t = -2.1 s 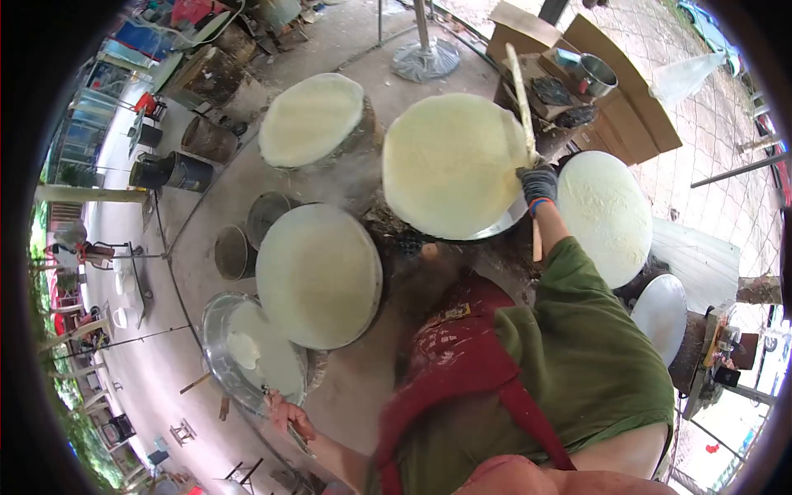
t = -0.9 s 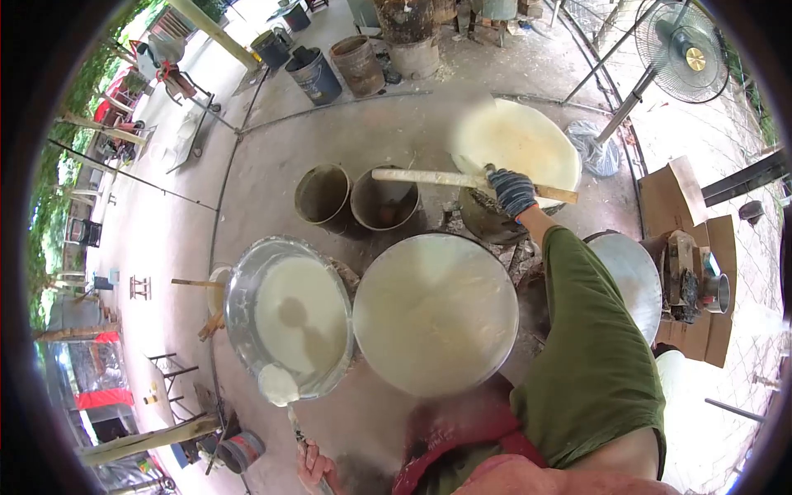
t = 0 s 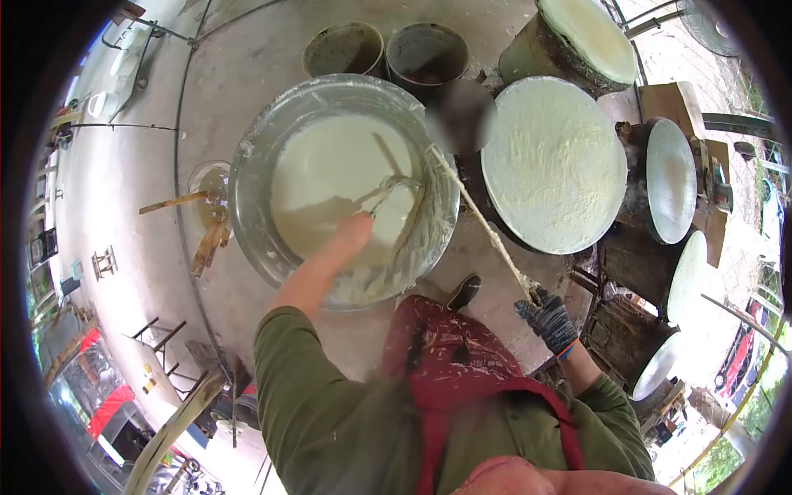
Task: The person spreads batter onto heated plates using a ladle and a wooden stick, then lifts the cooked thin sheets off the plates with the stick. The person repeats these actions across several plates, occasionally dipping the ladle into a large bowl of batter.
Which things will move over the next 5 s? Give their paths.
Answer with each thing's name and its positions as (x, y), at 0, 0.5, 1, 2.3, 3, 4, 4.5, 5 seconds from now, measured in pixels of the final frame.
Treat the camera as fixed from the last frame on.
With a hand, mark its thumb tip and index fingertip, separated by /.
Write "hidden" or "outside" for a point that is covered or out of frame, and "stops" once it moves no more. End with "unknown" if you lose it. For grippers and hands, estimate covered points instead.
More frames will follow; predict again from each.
metal ladle: (381, 198) (414, 310) outside (688, 218) (715, 208) (690, 157) (696, 189) (694, 202)
long wooden stick: (486, 230) (471, 340) (530, 341) (636, 264) (702, 224) (694, 207) (700, 197) (697, 184)
left hand: (371, 225)/(365, 229) (401, 330)/(416, 338) outside/(359, 491) (652, 269)/(640, 283) (714, 215)/(709, 218) (687, 195)/(681, 198) (694, 222)/(689, 224) (693, 230)/(688, 237)
right hand: (518, 310)/(526, 292) (500, 378)/(503, 365) (539, 390)/(542, 375) (622, 326)/(635, 308) (691, 257)/(690, 255) (694, 228)/(688, 226) (705, 221)/(697, 220) (701, 212)/(696, 210)

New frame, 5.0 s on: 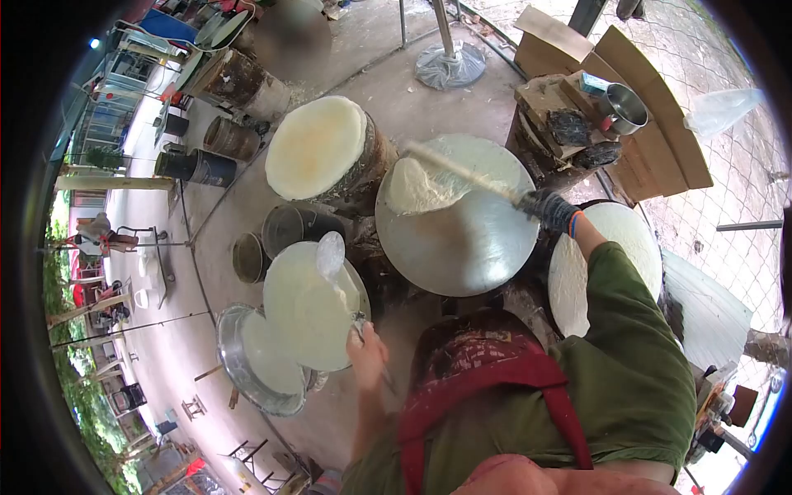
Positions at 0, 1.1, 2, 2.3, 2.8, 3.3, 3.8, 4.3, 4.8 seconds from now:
metal ladle: (345, 297) (405, 300) (304, 340) (343, 350) (364, 346) (374, 337) (404, 321) (451, 223) (427, 269)
long wooden stick: (485, 183) (483, 264) (435, 287) (476, 284) (512, 274) (475, 223) (526, 261) (531, 277) (476, 284)
left hand: (367, 324)/(375, 330) (402, 340)/(394, 339) (324, 369)/(330, 367) (362, 378)/(370, 377) (386, 378)/(391, 376) (396, 374)/(399, 375) (420, 350)/(424, 352) (451, 239)/(451, 250) (410, 274)/(419, 283)
right hand: (519, 211)/(516, 213) (532, 277)/(525, 270) (461, 317)/(465, 311) (490, 312)/(498, 306) (522, 292)/(528, 289) (508, 261)/(514, 249) (538, 290)/(531, 289) (524, 321)/(519, 319) (480, 318)/(477, 323)

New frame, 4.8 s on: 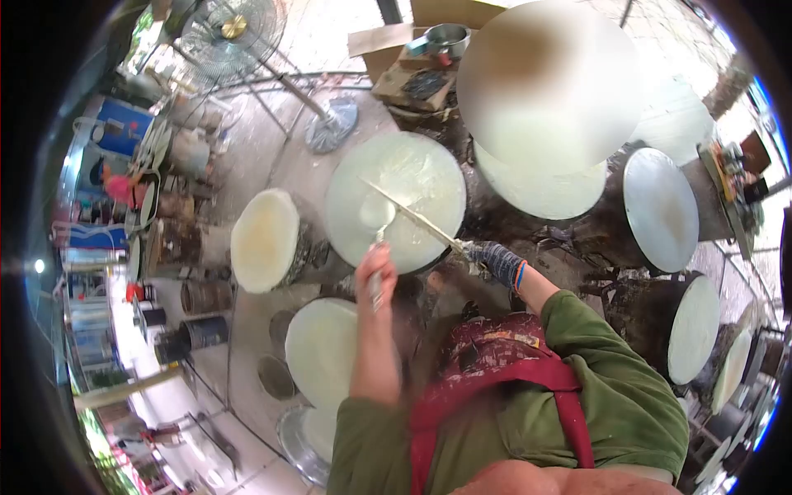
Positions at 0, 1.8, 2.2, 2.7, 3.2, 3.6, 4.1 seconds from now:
metal ladle: (380, 235) (635, 157) (621, 167) (628, 188) (623, 204) (639, 177) (636, 223)
long wooden stick: (436, 230) (681, 229) (687, 230) (686, 219) (676, 226) (678, 228) (677, 242)
left hand: (371, 250)/(382, 250) (633, 182)/(629, 185) (624, 197)/(620, 202) (634, 221)/(629, 223) (630, 234)/(625, 238) (639, 201)/(632, 202) (631, 248)/(625, 244)
right hand: (462, 253)/(464, 260) (677, 253)/(678, 252) (689, 252)/(684, 255) (695, 241)/(690, 242) (693, 247)/(688, 245) (698, 247)/(693, 245) (694, 267)/(688, 265)

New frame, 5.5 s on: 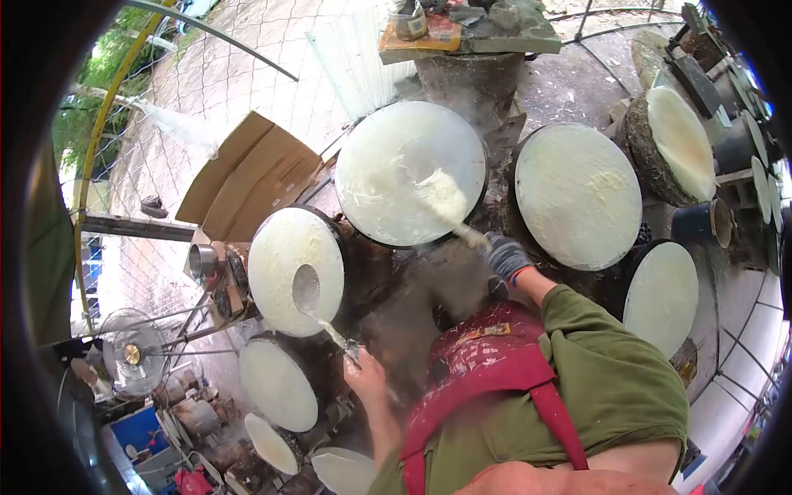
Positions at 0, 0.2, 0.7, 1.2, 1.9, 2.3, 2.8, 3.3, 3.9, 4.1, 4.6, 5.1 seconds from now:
metal ladle: (330, 330) (345, 329) (345, 337) (347, 319) (354, 242) (374, 191) (401, 231) (347, 376) outside outside outside outside
long wooden stick: (455, 224) (481, 181) (445, 119) (478, 196) (461, 198) (479, 207) (441, 235) (461, 230) (351, 461) (324, 457) outside outside
thin round cooked sheet: (344, 471) (344, 471) (344, 471) (344, 471) (344, 471) (344, 471) (344, 471) (344, 471) (344, 471) (358, 477) outside (255, 476)
left hand: (360, 348)/(365, 351) (373, 345)/(379, 347) (377, 355)/(381, 357) (374, 335)/(380, 336) (375, 260)/(380, 266) (385, 200)/(390, 205) (414, 236)/(419, 238) (357, 395)/(372, 393) outside outside outside outside
right hand: (475, 239)/(484, 236) (485, 201)/(489, 197) (456, 126)/(467, 121) (495, 208)/(492, 211) (492, 209)/(492, 210) (509, 235)/(507, 234) (472, 255)/(469, 255) (484, 263)/(478, 257) (371, 462)/(359, 448) (342, 464)/(325, 446) outside outside

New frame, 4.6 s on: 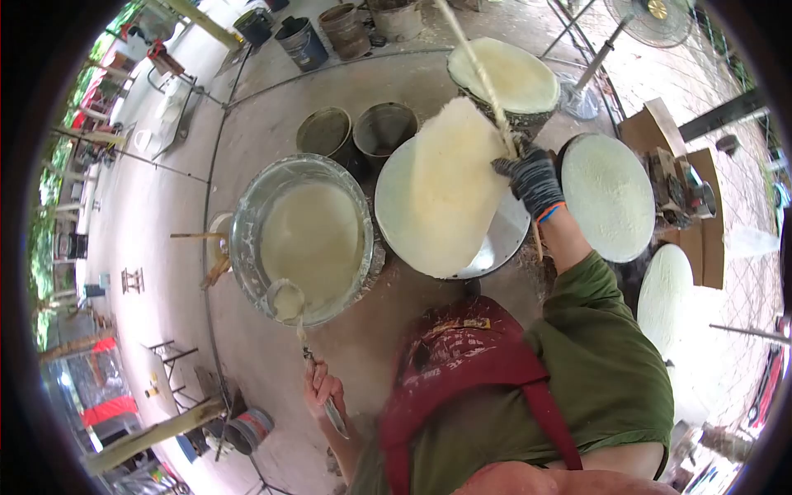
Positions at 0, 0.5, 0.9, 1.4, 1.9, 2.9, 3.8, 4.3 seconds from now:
metal ladle: (301, 334) (332, 317) (327, 297) (294, 281) (328, 249) (218, 293) (482, 188) (382, 145)
long wooden stick: (501, 121) outside (470, 81) (453, 120) (411, 285) (384, 350) (522, 222) (510, 209)
thin round cooked sheet: (448, 188) (538, 51) (504, 64) (505, 77) stops
left hand: (305, 368)/(315, 360) (340, 349)/(349, 342) (336, 331)/(350, 325) (298, 303)/(310, 309) (320, 269)/(316, 271) (215, 305)/(224, 310) (480, 199)/(483, 213) (401, 189)/(401, 196)
right hand: (497, 162)/(501, 143) (538, 5)/outside (497, 81)/(491, 73) (480, 152)/(486, 137) (405, 345)/(421, 329) (390, 407)/(403, 388) (518, 281)/(530, 271) (511, 253)/(515, 247)

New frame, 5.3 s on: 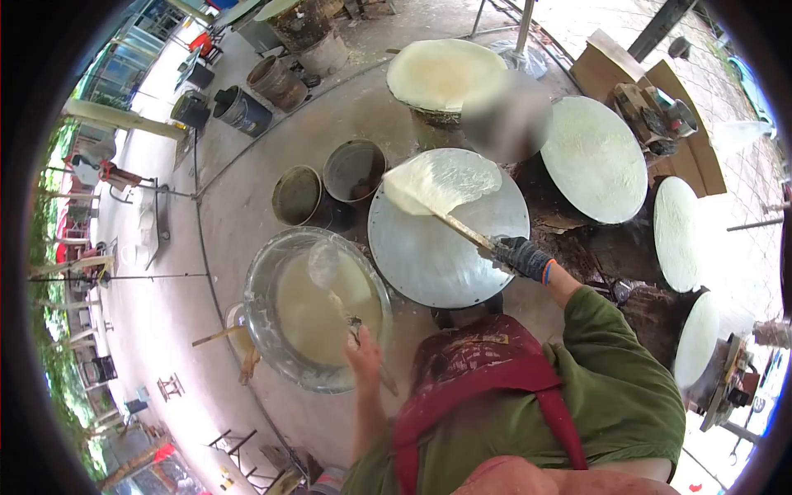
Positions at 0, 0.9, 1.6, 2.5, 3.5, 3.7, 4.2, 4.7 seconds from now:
metal ladle: (340, 307) (366, 329) (392, 304) (303, 382) (387, 367) (380, 367) (417, 352) (460, 220)
long wooden stick: (464, 230) (468, 189) (476, 246) (463, 295) (518, 264) (512, 206) (532, 273) (543, 268)
left hand: (362, 328)/(369, 333) (389, 341)/(395, 349) (401, 340)/(392, 343) (327, 402)/(331, 404) (415, 390)/(413, 394) (407, 392)/(403, 392) (441, 374)/(442, 380) (462, 229)/(463, 240)
right hand: (496, 246)/(494, 248) (503, 212)/(501, 212) (529, 243)/(513, 241) (452, 319)/(456, 313) (536, 285)/(540, 278) (528, 219)/(535, 216) (543, 293)/(537, 294) (555, 299)/(550, 295)

